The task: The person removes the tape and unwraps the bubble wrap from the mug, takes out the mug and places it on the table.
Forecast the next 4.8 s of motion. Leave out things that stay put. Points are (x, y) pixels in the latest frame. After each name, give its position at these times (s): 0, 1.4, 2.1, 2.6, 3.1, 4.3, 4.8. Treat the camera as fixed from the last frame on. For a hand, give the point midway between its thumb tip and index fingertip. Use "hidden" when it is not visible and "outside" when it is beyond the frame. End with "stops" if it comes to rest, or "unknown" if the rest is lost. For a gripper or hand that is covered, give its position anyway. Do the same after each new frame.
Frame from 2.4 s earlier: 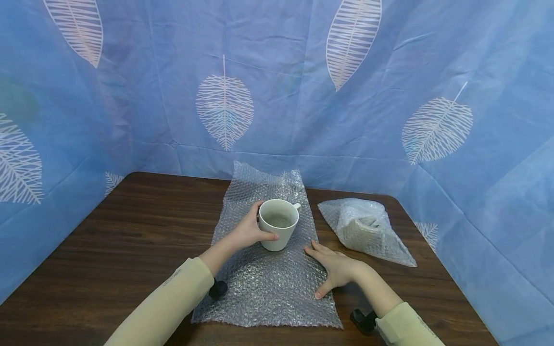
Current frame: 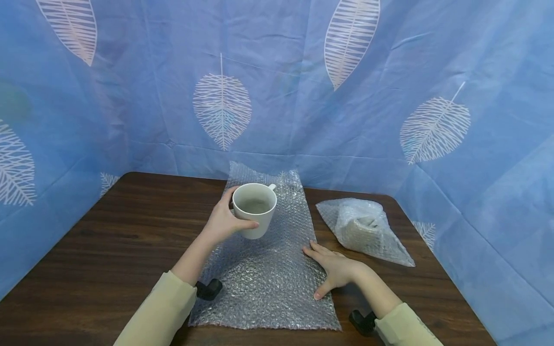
white mug with handle: (255, 210) (213, 196) (195, 195) (186, 199) (183, 202) stops
left hand: (257, 204) (215, 191) (197, 191) (188, 194) (183, 196) (181, 200) (181, 200)

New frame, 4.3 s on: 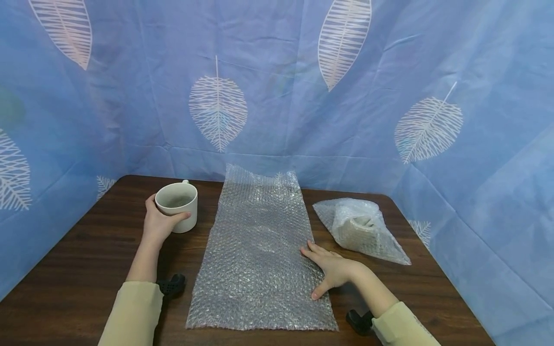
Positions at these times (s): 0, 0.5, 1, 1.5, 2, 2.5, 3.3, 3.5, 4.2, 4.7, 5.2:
left hand: (178, 202) (178, 203) (178, 202) (175, 200) (177, 188) (210, 184) (264, 201) (276, 203) (310, 207) (327, 211) (339, 217)

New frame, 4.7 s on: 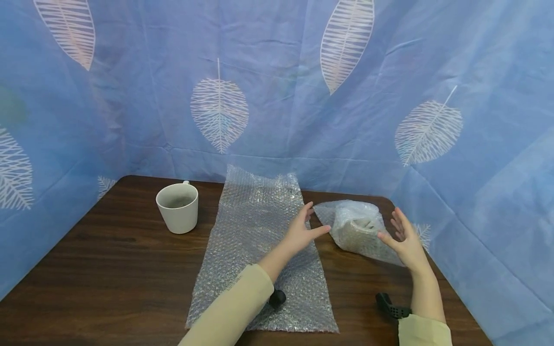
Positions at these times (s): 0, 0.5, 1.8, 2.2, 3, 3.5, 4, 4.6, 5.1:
cream mug: (358, 233) (358, 233) (359, 232) (359, 231) (357, 225) (354, 222) (349, 220) (340, 217) (328, 216)
crumpled whitish bubble wrap: (359, 229) (359, 229) (358, 226) (358, 225) (356, 219) (353, 216) (348, 213) (339, 210) (328, 208)
left hand: (327, 212) (340, 219) (351, 226) (351, 226) (350, 216) (347, 212) (343, 210) (334, 207) (321, 207)
right hand: (396, 219) (389, 224) (380, 224) (380, 223) (380, 218) (376, 215) (372, 213) (363, 210) (350, 210)

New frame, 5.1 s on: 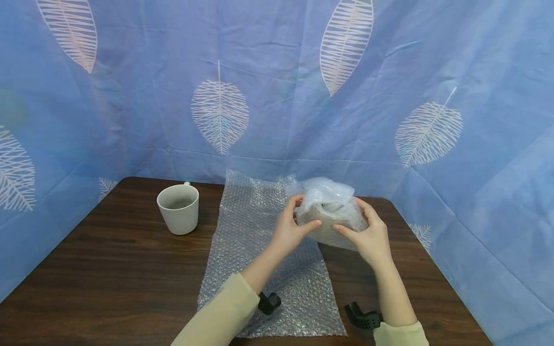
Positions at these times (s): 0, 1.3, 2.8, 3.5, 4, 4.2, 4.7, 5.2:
cream mug: (328, 217) (288, 219) (272, 231) stops
crumpled whitish bubble wrap: (327, 210) (287, 211) (272, 221) (271, 224) stops
left hand: (321, 208) (282, 211) (267, 220) (265, 222) (264, 224) (264, 224) (261, 219) (266, 213)
right hand: (350, 211) (310, 213) (292, 221) (291, 224) (291, 224) (293, 223) (299, 216) (291, 220)

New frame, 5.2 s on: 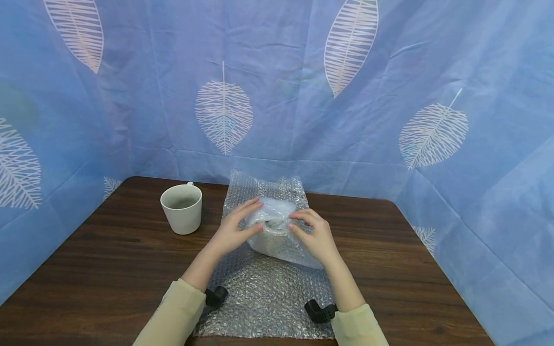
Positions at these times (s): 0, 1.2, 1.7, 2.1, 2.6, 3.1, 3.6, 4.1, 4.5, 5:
left hand: (269, 214) (271, 214) (272, 215) (273, 216) (272, 215) (265, 208) (256, 203) (246, 199) (238, 195) (231, 193)
right hand: (295, 221) (294, 224) (296, 221) (297, 222) (299, 214) (297, 213) (295, 220) (296, 221) (304, 215) (320, 211)

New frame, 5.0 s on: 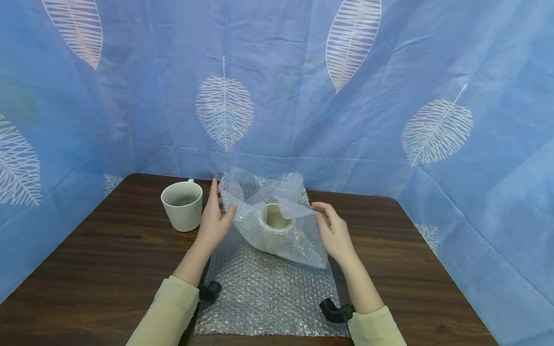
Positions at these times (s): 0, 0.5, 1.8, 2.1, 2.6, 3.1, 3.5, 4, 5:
crumpled whitish bubble wrap: (274, 220) (278, 220) (287, 223) stops
left hand: (232, 190) (233, 190) (246, 205) (253, 208) (256, 212) (257, 212) (257, 206) (260, 207) (259, 210)
right hand: (321, 208) (336, 208) (354, 221) (351, 224) (343, 232) (337, 236) (335, 240) stops

